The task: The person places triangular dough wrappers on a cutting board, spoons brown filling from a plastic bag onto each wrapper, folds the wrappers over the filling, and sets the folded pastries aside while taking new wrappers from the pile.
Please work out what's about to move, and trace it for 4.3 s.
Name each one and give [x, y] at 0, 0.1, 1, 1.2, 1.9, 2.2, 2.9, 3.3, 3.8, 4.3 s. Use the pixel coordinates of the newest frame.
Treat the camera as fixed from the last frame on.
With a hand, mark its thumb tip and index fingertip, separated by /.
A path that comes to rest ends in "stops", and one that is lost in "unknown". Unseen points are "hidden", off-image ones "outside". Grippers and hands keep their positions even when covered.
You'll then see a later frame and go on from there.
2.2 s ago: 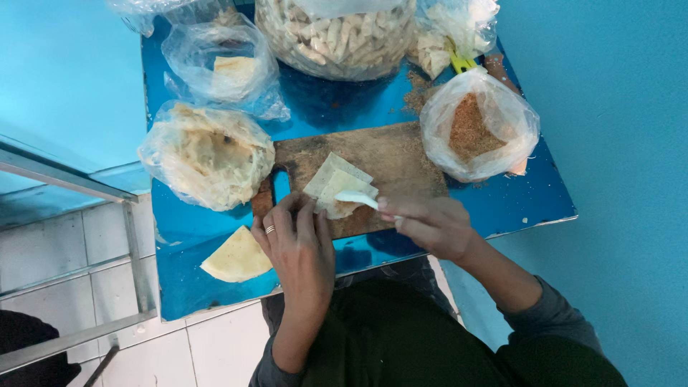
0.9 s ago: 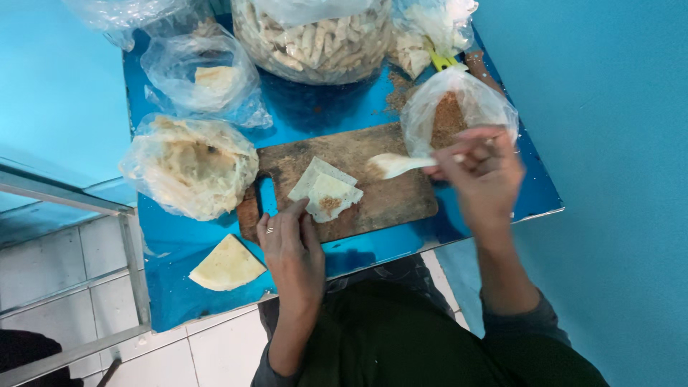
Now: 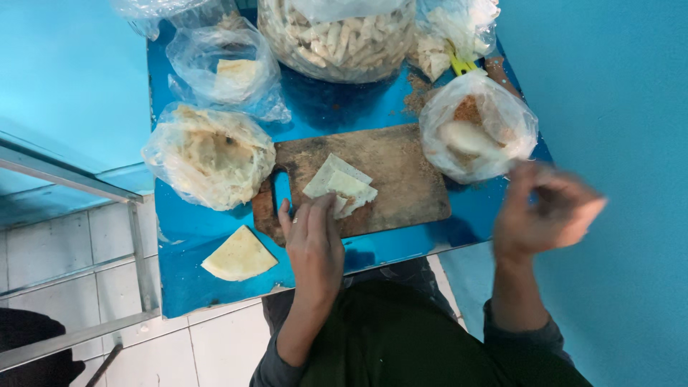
white plastic spoon: [486, 148] [509, 136] [491, 146] stops
triangular dough wrapper: [350, 195] [350, 194] [348, 189] [347, 188] [344, 184] [340, 180] [333, 176] [337, 171] [335, 168] [342, 168]
left hand: [328, 213]/[331, 197] [328, 214]/[332, 196] [333, 204]/[328, 199] [337, 205]/[334, 201] [332, 223]/[334, 205] [340, 207]/[335, 198] [334, 198]/[329, 193] [324, 191]/[331, 179] [333, 185]/[325, 180] [331, 187]/[325, 181]
right hand: [520, 165]/[559, 177] [536, 146]/[559, 151] [372, 193]/[373, 166] [369, 191]/[375, 160] [365, 200]/[362, 167] [358, 213]/[350, 178] [349, 185]/[343, 162] [348, 183]/[346, 164] [346, 182]/[347, 169] [346, 176]/[350, 156]

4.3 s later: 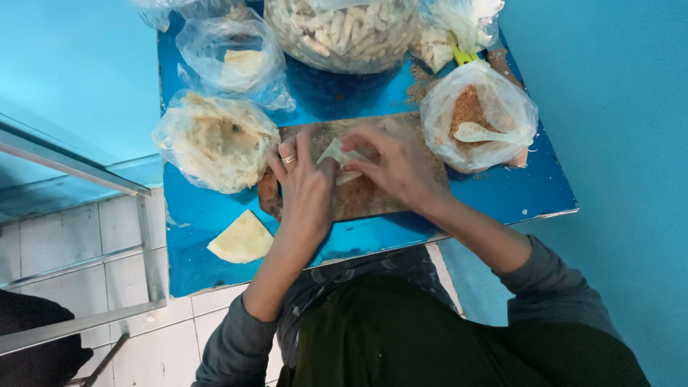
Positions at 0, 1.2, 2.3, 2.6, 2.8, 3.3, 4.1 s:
triangular dough wrapper: [344, 157] [344, 150] [368, 207] [371, 220] [365, 224] [364, 238] [361, 232]
left hand: [333, 175]/[328, 170] [326, 190]/[324, 180] [365, 221]/[365, 204] [371, 233]/[372, 217] [360, 233]/[366, 222] [350, 238]/[359, 228] [349, 235]/[354, 225]
right hand: [348, 165]/[352, 145] [346, 132]/[339, 113] [374, 220]/[397, 153] [373, 231]/[395, 166] [384, 237]/[411, 168] [380, 229]/[382, 175] [397, 212]/[403, 168]

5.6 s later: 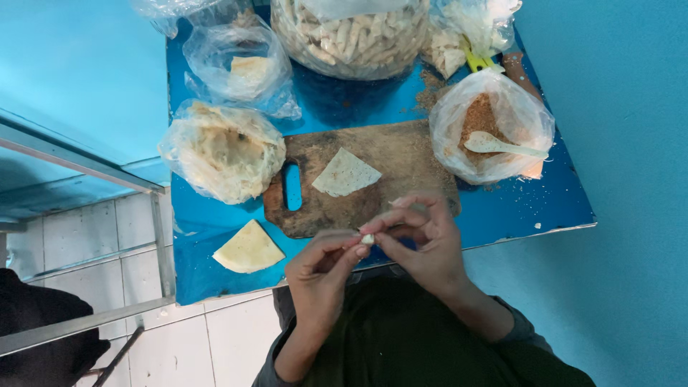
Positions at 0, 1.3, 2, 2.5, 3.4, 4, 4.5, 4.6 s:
white plastic spoon: [503, 147] [503, 147] [503, 147] [503, 147] [479, 147] [480, 138] [482, 149] [490, 147]
triangular dough wrapper: [367, 240] [370, 243] [351, 238] hidden hidden hidden hidden hidden
left hand: [362, 249]/[358, 238] [365, 252]/[362, 237] [360, 239]/[340, 198] [322, 182]/[313, 168] [310, 183]/[305, 171] [307, 178]/[301, 168] stops
right hand: [382, 238]/[399, 204] [386, 242]/[385, 200] [368, 257]/[364, 228] outside [493, 156]/[490, 154] [483, 151]/[483, 148] [483, 149]/[482, 143] [495, 150]/[493, 143]

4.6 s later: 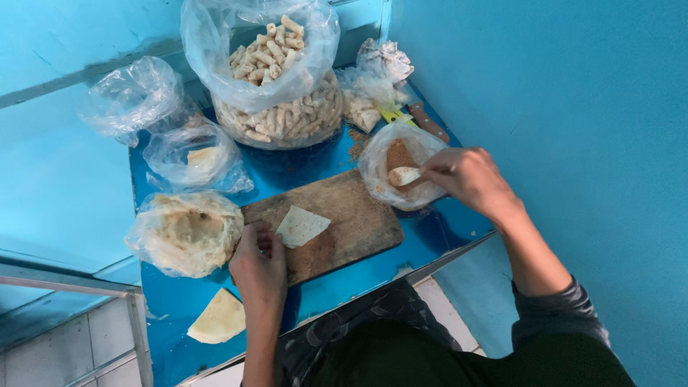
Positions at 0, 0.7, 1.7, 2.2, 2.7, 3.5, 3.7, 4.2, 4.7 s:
white plastic spoon: [419, 172] [332, 209] [346, 201] [424, 163] stops
left hand: [277, 235]/[268, 228] [287, 231]/[278, 227] [291, 229]/[283, 221] [297, 222]/[288, 215] [306, 218]/[298, 210] [304, 219]/[301, 215] [304, 243]/[307, 228] [304, 219]/[297, 214] [301, 221]/[297, 212]
right hand: [427, 174]/[424, 169] [345, 212]/[337, 205] [363, 214]/[351, 202] [424, 159]/[419, 155] [330, 214]/[333, 204] [321, 221]/[315, 210] [322, 224]/[313, 218] [310, 210]/[312, 192] [308, 211]/[308, 201]

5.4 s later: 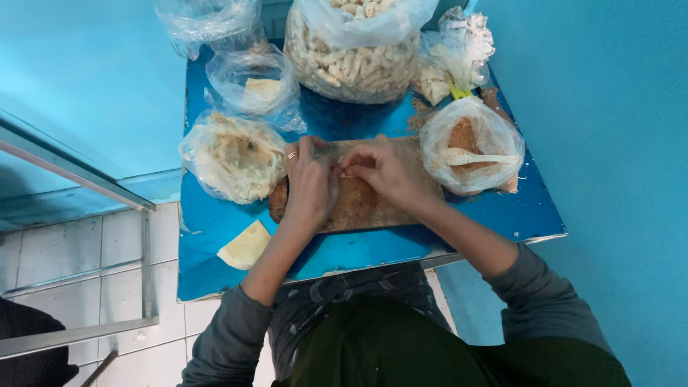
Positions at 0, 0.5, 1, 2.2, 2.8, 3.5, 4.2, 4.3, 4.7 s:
triangular dough wrapper: [343, 170] [343, 165] [346, 167] [347, 170] [348, 223] [342, 218] [338, 212] [338, 208] [330, 207]
left hand: [334, 172]/[335, 166] [339, 177]/[334, 172] [340, 171]/[337, 166] [305, 183]/[307, 158] [339, 229]/[334, 219] [329, 229]/[330, 216] [335, 225]/[336, 213] [334, 224]/[333, 213] [316, 203]/[314, 193]
right hand: [346, 173]/[347, 165] [347, 171]/[355, 159] [348, 165]/[353, 156] [356, 169]/[351, 134] [348, 216]/[342, 196] [356, 222]/[357, 200] [351, 218]/[351, 207] [349, 217]/[348, 206] [340, 202]/[339, 195]

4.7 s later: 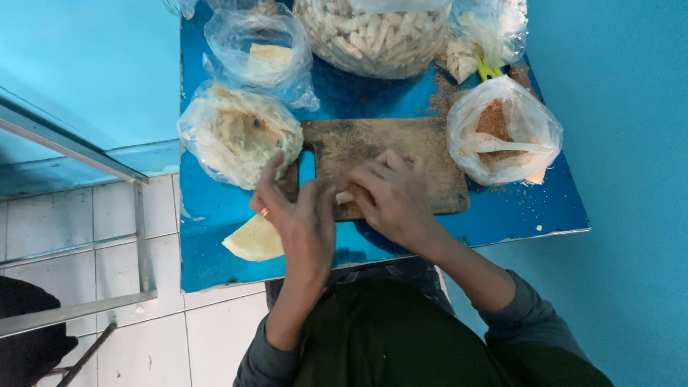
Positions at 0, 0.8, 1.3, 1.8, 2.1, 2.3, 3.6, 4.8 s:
triangular dough wrapper: [344, 197] [340, 194] [370, 230] [367, 229] [357, 233] [359, 235] [298, 250] [342, 242]
left hand: [328, 192]/[327, 181] [326, 204]/[329, 184] [363, 234]/[363, 217] [357, 238]/[351, 225] [349, 241]/[343, 230] [355, 248]/[347, 232] [285, 245]/[268, 233] [328, 253]/[320, 242]
right hand: [353, 190]/[353, 183] [352, 197]/[338, 177] [375, 216]/[354, 186] [367, 246]/[355, 191] [364, 244]/[358, 195] [366, 244]/[354, 201] [352, 187]/[320, 183] [353, 249]/[367, 243]

